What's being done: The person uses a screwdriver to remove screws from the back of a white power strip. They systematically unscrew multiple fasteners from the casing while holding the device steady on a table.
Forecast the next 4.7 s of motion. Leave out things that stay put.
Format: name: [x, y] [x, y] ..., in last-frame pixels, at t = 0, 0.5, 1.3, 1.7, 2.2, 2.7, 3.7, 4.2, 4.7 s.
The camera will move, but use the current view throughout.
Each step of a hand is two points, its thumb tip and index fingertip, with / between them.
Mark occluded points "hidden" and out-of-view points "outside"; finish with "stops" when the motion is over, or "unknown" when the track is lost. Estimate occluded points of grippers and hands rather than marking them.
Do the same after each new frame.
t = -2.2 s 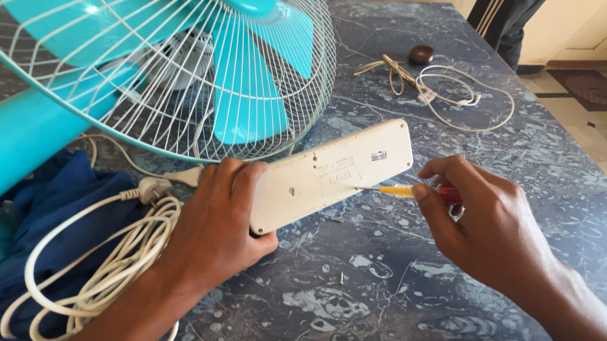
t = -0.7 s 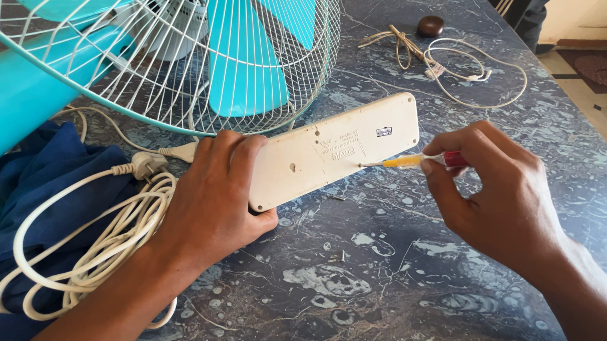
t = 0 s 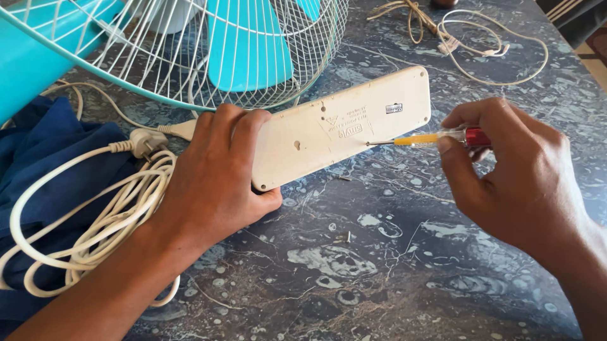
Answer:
white power strip: [333, 132] [333, 132] [334, 132] [335, 131] [343, 124] [348, 131] [347, 128] [327, 121] [310, 129]
yellow and red tester screwdriver: [434, 138] [436, 139] [432, 143] [434, 141] [484, 106] [501, 69] [489, 98] [508, 103] [478, 102]
left hand: [274, 189]/[263, 115] [275, 191]/[262, 114] [275, 191]/[263, 115] [277, 192]/[264, 116] [272, 154]/[288, 108] [290, 158]/[314, 155] [274, 157]/[293, 122] [270, 179]/[253, 106] [255, 190]/[226, 115]
right hand: [445, 142]/[457, 127] [451, 148]/[462, 124] [443, 157]/[447, 147] [453, 154]/[451, 155] [503, 111]/[528, 117] [523, 97]/[540, 92] [520, 93]/[526, 93] [550, 75]/[546, 88] [510, 77]/[507, 88]

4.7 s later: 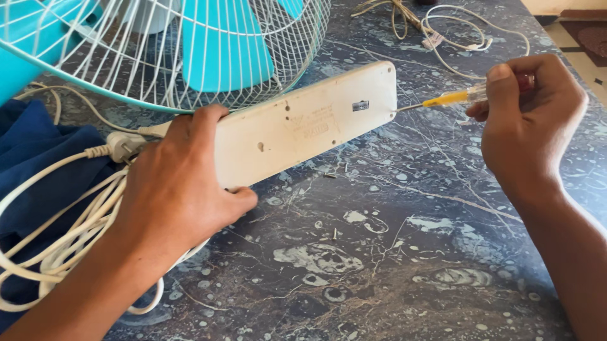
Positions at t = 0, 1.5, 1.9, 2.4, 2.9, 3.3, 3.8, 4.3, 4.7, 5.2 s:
white power strip: [300, 127] [294, 131] [286, 131] [285, 130] [284, 131] [285, 130] [283, 129] stops
yellow and red tester screwdriver: [467, 96] [500, 78] [485, 75] [467, 91] [463, 91] [456, 92] [450, 93] [438, 102] [440, 103] [430, 100]
left hand: [245, 190]/[213, 115] [228, 176]/[225, 96] [220, 179]/[211, 99] [220, 177]/[209, 99] [219, 179]/[209, 99] [220, 177]/[210, 99] [217, 177]/[211, 101] [214, 182]/[207, 101] [213, 184]/[209, 103] [217, 183]/[213, 98]
right hand: [497, 70]/[494, 80] [535, 75]/[540, 62] [526, 68]/[537, 60] [502, 91]/[506, 85] [500, 90]/[502, 86] [483, 89]/[497, 85] [469, 87]/[485, 80] [454, 99]/[466, 87] [439, 98]/[465, 94] [435, 109]/[449, 101]

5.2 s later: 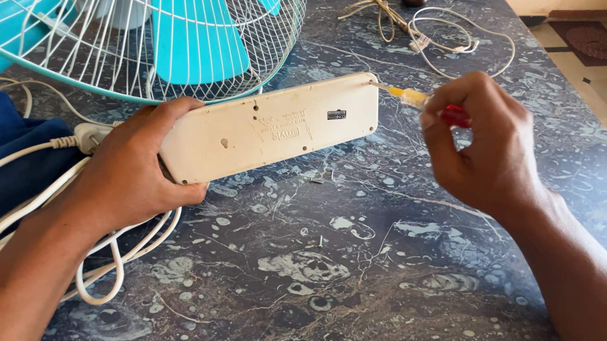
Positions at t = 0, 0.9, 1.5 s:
right hand: [426, 111]/[440, 103] [429, 97]/[445, 84] [428, 113]/[425, 110]

